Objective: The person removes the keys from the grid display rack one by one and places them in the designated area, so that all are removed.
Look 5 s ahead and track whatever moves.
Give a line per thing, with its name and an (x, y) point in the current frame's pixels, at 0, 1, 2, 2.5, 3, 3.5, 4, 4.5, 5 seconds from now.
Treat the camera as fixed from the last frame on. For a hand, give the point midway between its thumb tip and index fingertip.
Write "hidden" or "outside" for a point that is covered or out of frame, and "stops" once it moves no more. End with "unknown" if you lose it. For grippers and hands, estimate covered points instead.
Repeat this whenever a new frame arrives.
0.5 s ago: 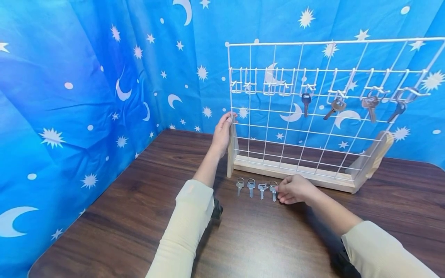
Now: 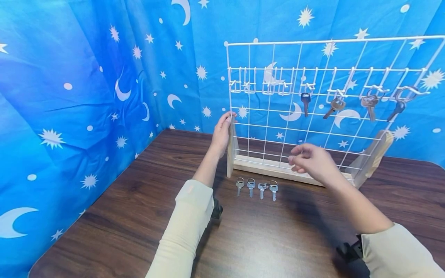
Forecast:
silver key with ring: (306, 101) (307, 100) (306, 100) (309, 103) (310, 103) (311, 109) (310, 130) (301, 151) (290, 169)
right hand: (292, 156) (305, 99) (308, 99) (310, 103) (312, 103) (313, 110) (311, 131) (304, 151) (294, 170)

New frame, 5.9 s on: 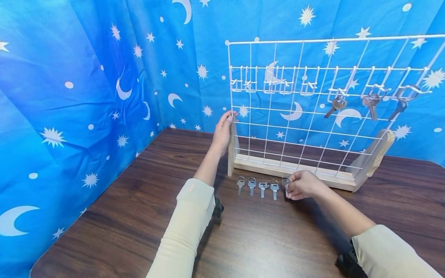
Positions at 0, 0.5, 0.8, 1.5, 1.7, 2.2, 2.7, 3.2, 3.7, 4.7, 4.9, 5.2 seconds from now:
right hand: (289, 188) (289, 191) (289, 192) (289, 192) (289, 192) (291, 186) (305, 164) (325, 137) (335, 110) (338, 106) (340, 107) (341, 109)

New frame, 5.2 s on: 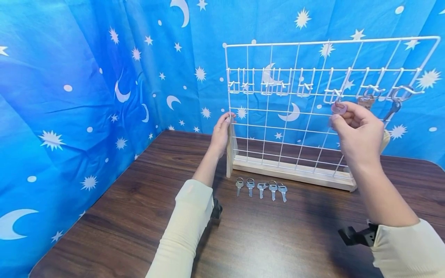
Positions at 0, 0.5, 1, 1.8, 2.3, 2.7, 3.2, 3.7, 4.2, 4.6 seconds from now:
silver key with ring: (339, 110) (343, 109) (341, 115) (328, 136) (318, 150) (313, 159) (305, 169) (300, 179) (296, 187) (295, 190)
right hand: (337, 110) (340, 109) (340, 114) (328, 136) (319, 150) (313, 157) (307, 168) (301, 179) (298, 189) (297, 192)

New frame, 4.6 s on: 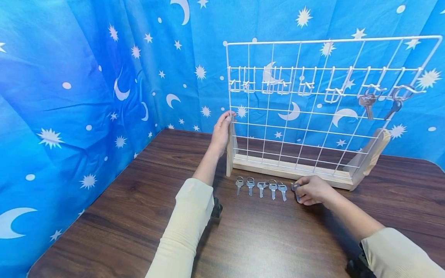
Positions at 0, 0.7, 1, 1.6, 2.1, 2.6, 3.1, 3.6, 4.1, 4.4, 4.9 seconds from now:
right hand: (297, 191) (297, 192) (298, 194) (299, 193) (298, 192) (314, 185) (361, 134) (379, 101) (373, 102) stops

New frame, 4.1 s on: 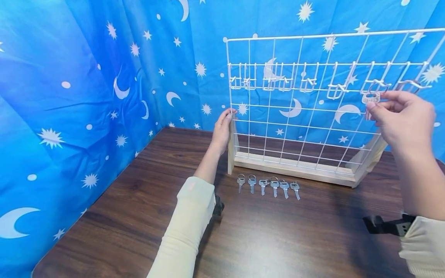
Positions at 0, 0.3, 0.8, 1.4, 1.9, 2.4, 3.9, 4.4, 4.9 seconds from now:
silver key with ring: (371, 100) (371, 101) (370, 103) (373, 103) (381, 107) (374, 117) (323, 166) (316, 183) (312, 189)
right hand: (377, 99) (378, 101) (378, 101) (374, 103) (383, 106) (380, 114) (326, 166) (319, 182) (314, 190)

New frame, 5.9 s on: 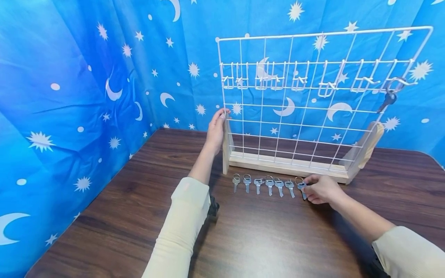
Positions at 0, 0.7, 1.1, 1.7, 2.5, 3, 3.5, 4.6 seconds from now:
silver key with ring: (389, 100) (389, 100) (389, 100) (389, 100) (390, 98) (394, 99) (399, 104) (406, 104)
right hand: (305, 187) (309, 188) (323, 179) (378, 125) (388, 97) (390, 99) (395, 104) (401, 105)

